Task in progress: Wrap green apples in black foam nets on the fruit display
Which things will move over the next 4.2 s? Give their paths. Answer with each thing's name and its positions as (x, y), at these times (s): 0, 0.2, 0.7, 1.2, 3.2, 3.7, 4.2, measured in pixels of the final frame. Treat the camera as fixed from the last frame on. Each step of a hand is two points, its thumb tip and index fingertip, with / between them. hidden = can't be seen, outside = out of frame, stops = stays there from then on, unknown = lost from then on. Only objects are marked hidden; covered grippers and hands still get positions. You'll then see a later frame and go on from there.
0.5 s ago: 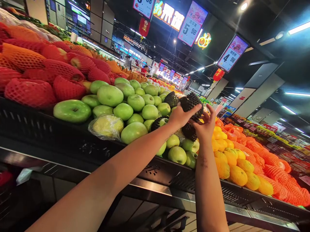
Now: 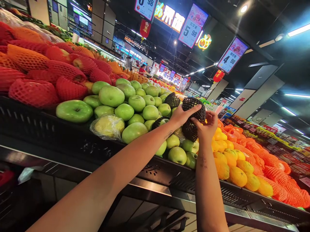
black foam net: (194, 109) (190, 107) (192, 103) (183, 116) (178, 119) stops
green apple: (193, 109) (189, 107) (191, 103) (184, 116) (178, 118) stops
right hand: (191, 118)/(204, 113) (189, 118)/(200, 109) (198, 117)/(203, 113) (201, 116)/(199, 117) (190, 119)/(189, 121) stops

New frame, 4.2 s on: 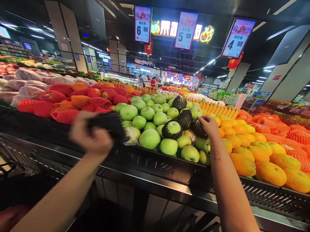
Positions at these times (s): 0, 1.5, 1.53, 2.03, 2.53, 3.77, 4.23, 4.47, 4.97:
black foam net: (108, 128) (198, 107) (201, 109) (204, 114) (213, 118) (207, 139) (202, 129) (195, 122) (209, 128)
green apple: (160, 119) (160, 119) (160, 119) (160, 119) (162, 119) (197, 116) (196, 119) (193, 112) (201, 124)
left hand: (110, 119)/(108, 112) (182, 103)/(181, 102) (183, 106)/(182, 104) (182, 104)/(182, 103) (163, 121)/(167, 114) (201, 112)/(204, 109) (201, 111)/(203, 110) (187, 105)/(190, 101) (206, 119)/(204, 112)
right hand: (199, 118)/(199, 119) (208, 112)/(210, 107) (209, 112)/(211, 107) (213, 110)/(216, 106) (214, 110)/(216, 105) (203, 123)/(204, 118) (205, 113)/(210, 110) (201, 116)/(206, 112) (210, 111)/(213, 113)

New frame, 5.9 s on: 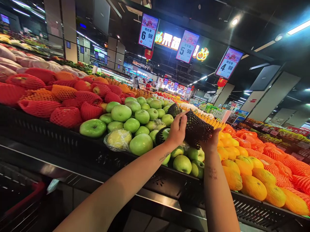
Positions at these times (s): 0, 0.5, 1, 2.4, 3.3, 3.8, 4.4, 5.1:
black foam net: (197, 129) (193, 127) (196, 132) (201, 130) (202, 129) (193, 121) (192, 119) (198, 120)
green apple: (194, 128) (192, 127) (194, 132) (196, 130) (199, 129) (192, 120) (191, 120) (195, 120)
left hand: (185, 115)/(190, 113) (183, 115)/(190, 111) (191, 120)/(197, 115) (188, 116)/(181, 129) (196, 138)/(202, 115) (200, 133)/(185, 110) (202, 132)/(188, 111) (198, 131)/(191, 110)
right hand: (217, 127)/(198, 122) (200, 134)/(196, 119) (197, 126)/(195, 118) (210, 134)/(202, 115) (209, 125)/(203, 120) (202, 127)/(201, 117) (202, 127)/(206, 117) (195, 132)/(202, 118)

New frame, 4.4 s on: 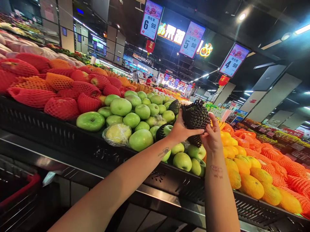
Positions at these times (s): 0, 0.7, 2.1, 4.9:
black foam net: (195, 116) (202, 117) (179, 108) (158, 118)
green apple: (195, 117) (199, 118) (178, 108) (157, 119)
left hand: (205, 130)/(191, 108) (201, 129)/(195, 106) (180, 118)/(181, 98) unknown
right hand: (206, 125)/(210, 115) (198, 130)/(206, 115) (202, 121)/(204, 120) unknown

